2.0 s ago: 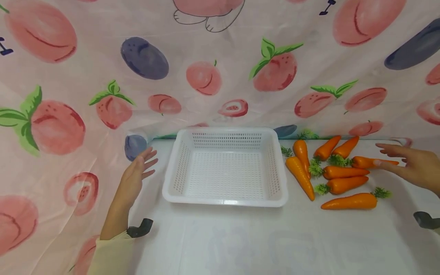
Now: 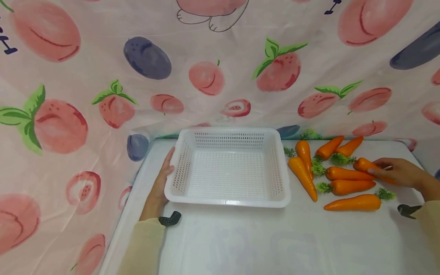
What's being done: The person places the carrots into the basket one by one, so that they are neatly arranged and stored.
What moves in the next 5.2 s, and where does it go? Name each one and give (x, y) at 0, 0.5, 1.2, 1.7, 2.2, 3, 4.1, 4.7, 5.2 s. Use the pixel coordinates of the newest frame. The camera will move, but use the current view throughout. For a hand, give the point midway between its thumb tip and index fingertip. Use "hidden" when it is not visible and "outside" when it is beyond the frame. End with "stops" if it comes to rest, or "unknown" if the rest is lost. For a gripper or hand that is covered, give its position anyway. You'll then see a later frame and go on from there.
orange toy carrot with green top: (373, 169) (376, 164) (378, 166) (363, 169) (340, 168) (314, 165) (279, 159) (261, 155) (249, 151)
right hand: (372, 167) (375, 164) (367, 155) (356, 153) (334, 154) (311, 148) (278, 144) (261, 139) (249, 138)

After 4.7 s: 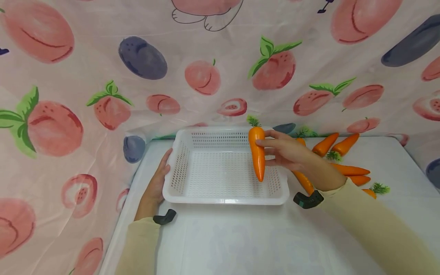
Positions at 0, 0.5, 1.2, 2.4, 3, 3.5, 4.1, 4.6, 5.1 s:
orange toy carrot with green top: (258, 153) (246, 150) (240, 151) (230, 155) (223, 163) stops
right hand: (258, 138) (246, 137) (240, 138) (238, 139) (243, 137) (264, 132) (304, 134) (325, 145) (335, 152)

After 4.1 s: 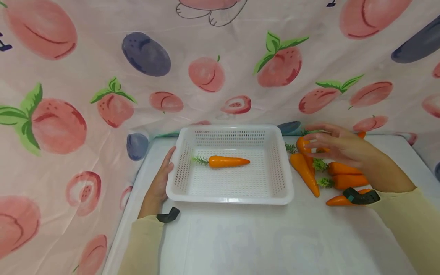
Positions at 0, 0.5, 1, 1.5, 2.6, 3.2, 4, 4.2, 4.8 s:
right hand: (310, 132) (331, 144) (341, 151) (343, 160) (339, 171) (339, 170) (342, 165) (341, 164) (335, 157)

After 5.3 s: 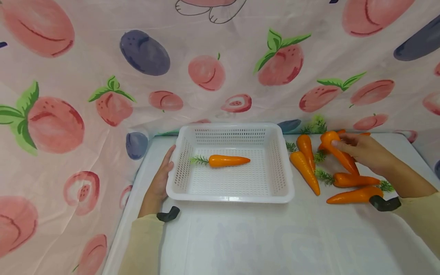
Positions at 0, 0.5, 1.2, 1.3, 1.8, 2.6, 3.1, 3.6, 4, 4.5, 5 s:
orange toy carrot with green top: (340, 151) (327, 152) (315, 150) (312, 149) (302, 141) (279, 139) (264, 140) (252, 144) (249, 144) (248, 145) (226, 181)
right hand: (333, 140) (323, 139) (313, 137) (312, 135) (300, 127) (276, 126) (261, 128) (250, 132) (247, 132) stops

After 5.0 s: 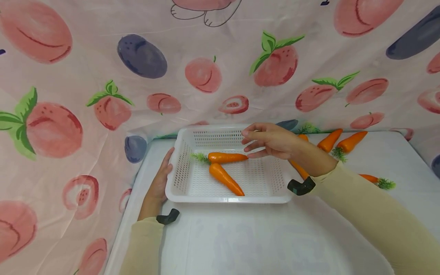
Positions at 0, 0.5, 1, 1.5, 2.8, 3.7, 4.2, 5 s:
orange toy carrot with green top: (300, 169) (300, 169) (300, 169) (300, 169) (300, 169) (297, 177) stops
right hand: (244, 135) (251, 136) (273, 127) (295, 126) (297, 148) (291, 162) (297, 167) (298, 174)

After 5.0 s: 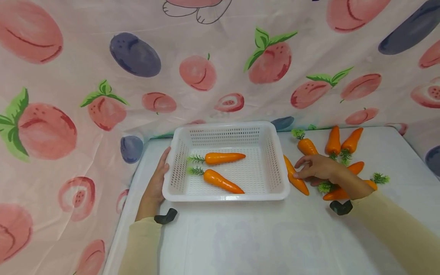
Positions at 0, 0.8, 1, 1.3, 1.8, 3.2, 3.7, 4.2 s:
orange toy carrot with green top: (294, 176) (294, 175) (294, 174) (295, 172) (297, 167) (302, 151) (299, 146) (289, 144)
right hand: (294, 171) (294, 175) (295, 174) (296, 172) (299, 167) (307, 153) (305, 148) (294, 145)

